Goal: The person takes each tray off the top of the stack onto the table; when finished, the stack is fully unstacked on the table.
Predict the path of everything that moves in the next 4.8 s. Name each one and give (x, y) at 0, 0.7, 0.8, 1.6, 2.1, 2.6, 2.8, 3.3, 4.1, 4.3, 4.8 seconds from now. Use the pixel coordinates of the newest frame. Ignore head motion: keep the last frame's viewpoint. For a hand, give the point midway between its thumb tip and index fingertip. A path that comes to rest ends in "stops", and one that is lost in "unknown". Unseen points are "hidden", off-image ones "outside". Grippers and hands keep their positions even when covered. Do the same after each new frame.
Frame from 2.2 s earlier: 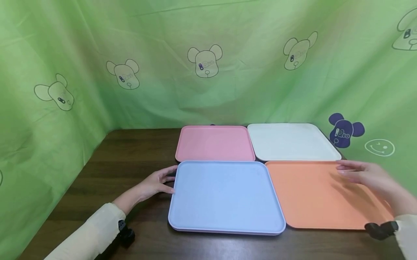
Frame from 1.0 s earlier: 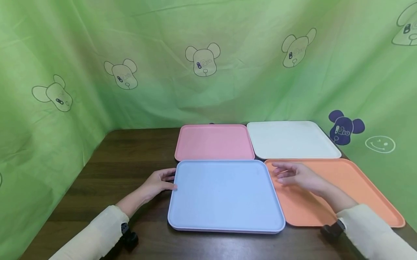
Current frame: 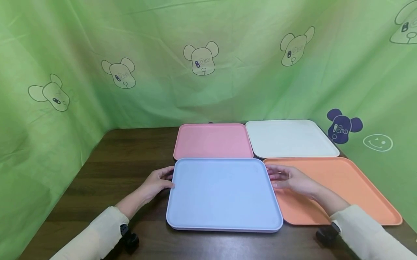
light blue tray: (223, 193) (213, 191) (212, 190) (204, 189) (205, 190) (204, 189) (204, 189) (198, 187) (166, 167) (158, 165) (135, 161)
left hand: (187, 176) (179, 171) (177, 171) (171, 174) (170, 175) (170, 176) (169, 175) (164, 173) (135, 163) (126, 163) (107, 160)

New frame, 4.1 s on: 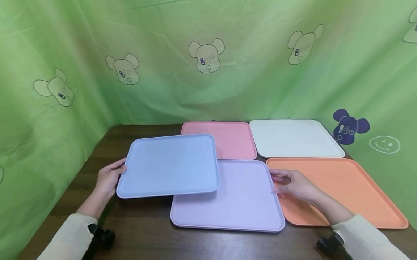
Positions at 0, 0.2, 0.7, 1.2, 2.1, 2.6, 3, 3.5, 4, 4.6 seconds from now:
light blue tray: (169, 165) (161, 163) (139, 158) (128, 157) hidden hidden (136, 153) (138, 151) stops
left hand: (139, 161) (130, 160) (111, 157) (101, 153) unknown

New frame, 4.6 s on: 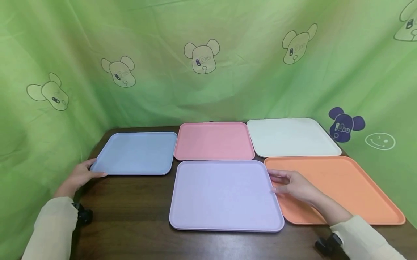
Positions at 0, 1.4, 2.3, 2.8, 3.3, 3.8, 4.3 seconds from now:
light blue tray: (136, 153) (141, 144) stops
left hand: (112, 166) (117, 159) (128, 157) (158, 164) (185, 175) (189, 179) (190, 182)

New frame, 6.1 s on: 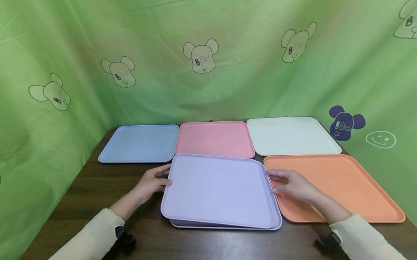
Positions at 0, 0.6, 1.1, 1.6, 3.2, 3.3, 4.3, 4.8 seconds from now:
lavender tray: (218, 190) (208, 189) (189, 188) (166, 185) hidden (126, 192) stops
left hand: (183, 173) (173, 172) (158, 171) (137, 173) unknown

